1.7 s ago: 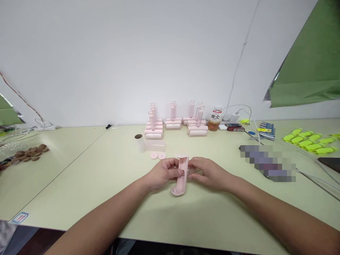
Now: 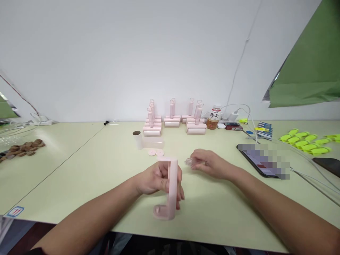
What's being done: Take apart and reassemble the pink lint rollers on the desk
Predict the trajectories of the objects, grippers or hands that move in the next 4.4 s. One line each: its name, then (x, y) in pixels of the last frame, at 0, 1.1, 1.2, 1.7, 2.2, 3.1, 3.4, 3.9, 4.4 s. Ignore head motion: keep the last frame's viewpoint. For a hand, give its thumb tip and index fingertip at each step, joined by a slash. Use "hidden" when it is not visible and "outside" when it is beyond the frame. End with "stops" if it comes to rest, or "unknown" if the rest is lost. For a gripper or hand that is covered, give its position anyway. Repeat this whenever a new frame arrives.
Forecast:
pink roller frame: (171, 189) (159, 153) (159, 153) (158, 153) (157, 153) (157, 153) (157, 152) (152, 151) (152, 151)
clear pink roller handle: (192, 162) (142, 182) (141, 182) (142, 179) (142, 180) (139, 178) (139, 175) (141, 179) (142, 174)
left hand: (172, 185)/(178, 181) (153, 152)/(153, 153) (152, 153)/(152, 154) (150, 153)/(149, 154) (149, 153)/(150, 153) (147, 156)/(148, 154) (148, 157)/(147, 155) (151, 142)/(155, 140) (157, 145)/(160, 139)
right hand: (191, 167)/(195, 167) (142, 187)/(147, 179) (142, 187)/(147, 178) (143, 183)/(147, 174) (144, 185)/(149, 176) (140, 183)/(144, 174) (139, 181)/(144, 174) (143, 183)/(147, 174) (142, 179)/(146, 171)

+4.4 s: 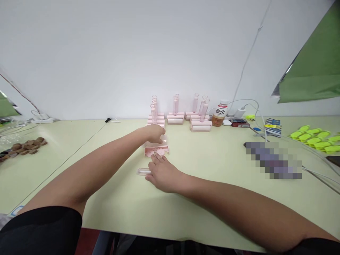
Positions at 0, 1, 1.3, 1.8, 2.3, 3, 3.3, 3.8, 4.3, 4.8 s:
clear pink roller handle: (146, 171) (140, 166) (153, 169) (178, 164) (179, 150) (180, 158) (168, 148) (123, 124) (137, 135) (139, 139)
pink handle cap with loop: hidden hidden hidden hidden (193, 151) (192, 161) (194, 162) (186, 154) (147, 127) (136, 128)
left hand: (161, 143)/(164, 136) (158, 136)/(161, 130) (141, 138)/(143, 131) (150, 132)/(148, 121) (171, 153)/(173, 149) (173, 154)/(171, 162) (163, 143)/(160, 155) (125, 126)/(121, 125) (143, 140)/(137, 141) (143, 142)/(140, 143)
right hand: (146, 176)/(150, 168) (141, 170)/(145, 161) (155, 175)/(159, 171) (180, 171)/(186, 173) (192, 145)/(192, 159) (195, 159)/(199, 170) (198, 160)/(200, 169) (184, 153)/(194, 156) (150, 127)/(154, 130) (137, 128)/(140, 131)

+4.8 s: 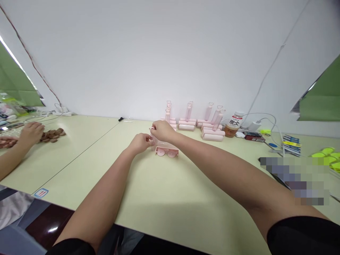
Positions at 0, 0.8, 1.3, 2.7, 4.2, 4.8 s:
pink roller frame: (187, 123) (183, 123) (184, 122) (252, 136) (208, 150) (214, 179)
clear pink roller handle: (188, 113) (188, 112) (189, 111) (267, 137) (219, 159) hidden
white adhesive roll: (186, 127) (183, 127) (184, 126) (238, 139) (196, 152) (202, 177)
clear plastic roller cover: hidden hidden hidden (210, 132) hidden (212, 147)
left hand: (155, 144)/(152, 145) (160, 161)/(151, 161) (177, 179)/(166, 178) (203, 136)/(202, 122) (206, 161)/(201, 150) (211, 187)/(208, 175)
right hand: (152, 129)/(153, 133) (184, 122)/(185, 118) (185, 123)/(186, 120) (259, 137)/(263, 126) (213, 165)/(209, 154) (219, 184)/(217, 183)

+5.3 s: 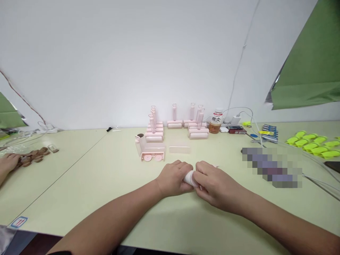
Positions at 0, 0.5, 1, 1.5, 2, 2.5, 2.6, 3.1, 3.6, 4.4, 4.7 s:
pink roller frame: (195, 179) (189, 172) (199, 165) (208, 157) stops
clear pink roller handle: hidden (213, 171) (233, 167) stops
pink handle cap with loop: hidden (222, 172) (247, 168) stops
white adhesive roll: (189, 178) (177, 162) (182, 164) (184, 171) (184, 172) (184, 170) (183, 167) (176, 156) (187, 162) (194, 157) (194, 157)
pink round end cap: hidden (178, 157) (190, 160) (194, 172) (194, 174) (194, 170) (195, 166) (194, 171) (192, 172) stops
left hand: (196, 186)/(191, 176) (188, 167)/(182, 160) (183, 172)/(184, 160) (178, 177)/(187, 168) (178, 178)/(187, 170) (178, 176)/(186, 168) (178, 175)/(185, 166) (180, 164)/(175, 154) (190, 172)/(188, 159) (184, 168)/(186, 157) (184, 168)/(188, 159)
right hand: (200, 183)/(200, 188) (191, 186)/(193, 191) (198, 172)/(198, 163) (197, 174)/(187, 170) (196, 176)/(184, 170) (197, 174)/(186, 165) (197, 169)/(187, 162) (194, 171)/(198, 177) (195, 159)/(197, 152) (201, 151)/(203, 148) (201, 151)/(203, 149)

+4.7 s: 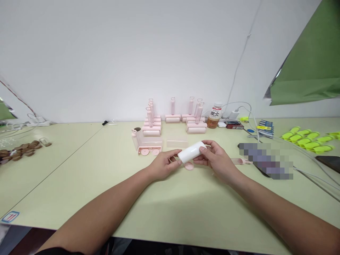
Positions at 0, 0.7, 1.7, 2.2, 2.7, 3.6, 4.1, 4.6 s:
pink roller frame: (206, 152) (206, 152) (206, 152) (187, 167) (178, 147) (186, 151) (185, 152) (177, 150)
clear pink roller handle: (236, 161) hidden (221, 161) (199, 167) (197, 168) (171, 174) (170, 166) hidden
white adhesive roll: (192, 152) (201, 139) (196, 136) stops
pink round end cap: (189, 166) (189, 166) (188, 160) (186, 159) (184, 158) (184, 156) (185, 153) hidden
pink round end cap: (178, 159) (178, 163) hidden hidden (172, 154) stops
left hand: (181, 162)/(186, 153) (178, 168)/(179, 163) (199, 184)/(193, 166) (194, 161)/(191, 161) (181, 145)/(177, 148) (181, 149)/(178, 151) (179, 150)/(177, 152) (188, 155)/(180, 157)
right hand: (199, 145)/(201, 144) (208, 137)/(214, 132) (226, 164)/(226, 167) (195, 171)/(192, 167) (195, 174)/(195, 172) (172, 179)/(172, 171) (171, 170)/(173, 169) (177, 176)/(173, 171)

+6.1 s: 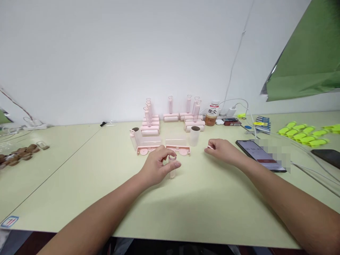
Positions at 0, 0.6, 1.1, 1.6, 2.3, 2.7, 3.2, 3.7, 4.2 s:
pink roller frame: (178, 149) (178, 149) (178, 149) (178, 149) (178, 149) (178, 149) (187, 148) (185, 147) (176, 146)
clear pink roller handle: (173, 166) (186, 150) (201, 140) (195, 140) stops
pink handle cap with loop: (209, 147) hidden hidden hidden hidden (202, 136) (206, 136) (197, 129) (196, 131)
left hand: (179, 163)/(175, 158) (180, 158)/(171, 157) (182, 166)/(181, 168) (184, 173)/(184, 175) (184, 173)/(184, 176) (182, 166)/(185, 166) (192, 152)/(183, 151) (187, 151)/(180, 151) (164, 162)/(163, 160)
right hand: (207, 150)/(215, 150) (198, 151)/(195, 143) (200, 138)/(206, 141) (192, 137)/(196, 139) (199, 148)/(200, 149) (206, 138)/(203, 134) (209, 136)/(210, 139) (200, 129)/(200, 127) (201, 129)/(200, 123)

